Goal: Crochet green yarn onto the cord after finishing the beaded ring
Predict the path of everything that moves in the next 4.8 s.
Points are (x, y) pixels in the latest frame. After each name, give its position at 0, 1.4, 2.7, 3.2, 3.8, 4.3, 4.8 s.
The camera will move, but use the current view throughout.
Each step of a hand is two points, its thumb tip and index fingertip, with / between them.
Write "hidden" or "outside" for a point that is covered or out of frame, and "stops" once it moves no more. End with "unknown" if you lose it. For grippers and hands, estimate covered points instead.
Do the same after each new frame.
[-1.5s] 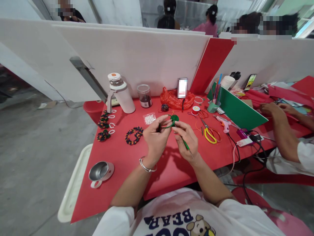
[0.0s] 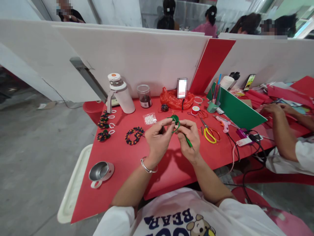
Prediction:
green-handled crochet hook: (187, 140) (185, 135) (199, 143) (199, 141) (199, 146) (193, 141) (194, 139)
green yarn crochet piece on cord: (175, 126) (174, 131) (172, 135) (171, 133) (172, 135) (169, 135) (175, 132)
left hand: (173, 123)/(172, 120) (177, 129)/(175, 115) (176, 133)/(177, 123) (174, 133)/(175, 124) (174, 135)/(176, 129) (172, 135)/(174, 130) (178, 132)/(177, 128)
right hand: (179, 134)/(174, 127) (176, 136)/(174, 135) (186, 139)/(181, 138) (186, 138)/(180, 136) (186, 143)/(180, 140) (189, 143)/(183, 141) (186, 136)/(181, 136)

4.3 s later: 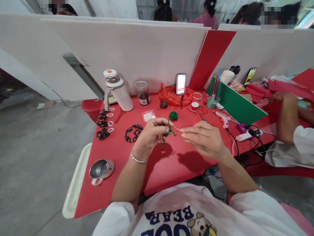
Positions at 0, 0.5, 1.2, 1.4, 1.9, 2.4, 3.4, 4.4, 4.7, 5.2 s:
green-handled crochet hook: (191, 137) (193, 135) (190, 132) (192, 131) (193, 128) (193, 127) (202, 123) (201, 123) (200, 124) (193, 126)
green yarn crochet piece on cord: (168, 132) (174, 129) (174, 128) (171, 125) (175, 126) (175, 126) (175, 127) (174, 127) (175, 127) (177, 126)
left hand: (171, 131)/(172, 126) (177, 129)/(176, 125) (177, 128)/(177, 128) (173, 125)/(174, 125) (176, 125)/(176, 125) (176, 126)/(177, 125) (178, 125)/(176, 123) (178, 125)/(177, 123) (179, 125)/(177, 123) (179, 127)/(178, 117)
right hand: (188, 139)/(181, 138) (185, 132)/(179, 133) (180, 130)/(177, 131) (181, 129)/(179, 131) (178, 126)/(177, 128) (178, 128)/(179, 130) (212, 115)/(193, 122) (209, 115)/(193, 122) (204, 115)/(191, 122) (192, 120)/(186, 122)

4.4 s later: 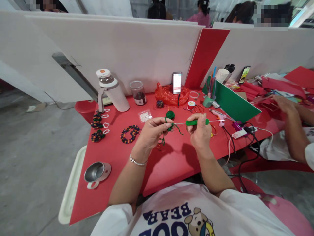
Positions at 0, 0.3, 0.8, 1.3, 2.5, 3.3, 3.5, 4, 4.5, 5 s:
green-handled crochet hook: (197, 122) (195, 123) (188, 125) (188, 129) (187, 129) (187, 129) (186, 131) (189, 129) (189, 130) (187, 130)
green yarn crochet piece on cord: (170, 127) (170, 127) (173, 126) (172, 128) (173, 128) (174, 128) (174, 129) (179, 135) (175, 128) (174, 128)
left hand: (174, 124)/(172, 123) (175, 125)/(173, 123) (175, 127)/(173, 116) (172, 130)/(173, 115) (175, 131)/(174, 112) (173, 131)/(176, 114) (174, 131)/(176, 114) (174, 131)/(181, 125) (177, 125)/(176, 115) (176, 131)/(174, 111)
right hand: (204, 113)/(189, 121) (199, 114)/(187, 121) (188, 119)/(182, 121) (181, 127)/(178, 124) (174, 130)/(174, 128) (174, 130)/(175, 127) (174, 131)/(175, 129) (177, 132)/(178, 129) (179, 127)/(179, 126) (176, 128)/(177, 127)

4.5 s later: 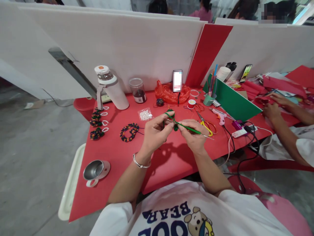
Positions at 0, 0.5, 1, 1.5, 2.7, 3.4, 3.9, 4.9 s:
left hand: (177, 123)/(176, 114) (176, 130)/(174, 109) (181, 126)/(175, 110) (180, 128)/(175, 110) (177, 126)/(173, 109) (176, 128)/(170, 105) (176, 128)/(171, 104) (177, 126)/(169, 104)

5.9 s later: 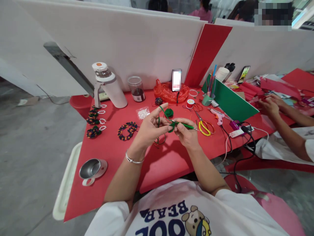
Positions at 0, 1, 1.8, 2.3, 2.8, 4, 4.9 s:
green-handled crochet hook: (184, 125) (187, 121) (188, 124) (190, 122) (190, 122) (189, 125) (180, 131)
green yarn crochet piece on cord: (172, 127) (169, 130) (166, 128) (168, 121) (169, 119) (168, 123) (168, 117)
left hand: (174, 127)/(169, 104) (171, 131)/(171, 110) (168, 127)/(168, 107) (170, 119)/(166, 104) (172, 124)/(167, 104) (171, 121)/(159, 97) (171, 117)/(156, 97)
right hand: (178, 125)/(176, 121) (181, 124)/(179, 124) (174, 126)/(170, 126) (176, 120)/(172, 119) (177, 120)/(173, 117) (176, 122)/(172, 120) (171, 124)/(166, 120)

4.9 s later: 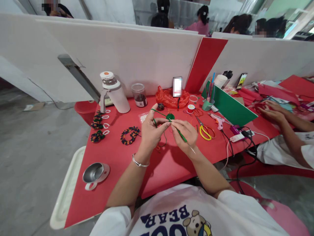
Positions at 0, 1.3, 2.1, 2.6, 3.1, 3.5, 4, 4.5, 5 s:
green-handled crochet hook: (181, 135) (184, 124) (178, 131) (164, 121) (151, 118) (138, 117) (158, 124) (176, 130) (183, 123)
green yarn crochet piece on cord: (170, 122) (169, 121) (168, 123) (156, 118) (141, 113) (125, 112) (146, 117) (165, 119) (169, 127)
left hand: (173, 122)/(158, 103) (171, 123)/(155, 102) (170, 123)/(149, 99) (159, 117)/(139, 99) (141, 112)/(126, 97) (128, 109)/(122, 103) (147, 116)/(144, 105) (168, 121)/(157, 103) (173, 128)/(168, 111)
right hand: (173, 128)/(168, 124) (177, 122)/(171, 121) (167, 128)/(166, 120) (158, 140)/(157, 144) (193, 154)/(190, 158) (199, 159)/(197, 161) (179, 132)/(178, 123) (170, 127)/(166, 119) (188, 119)/(176, 121)

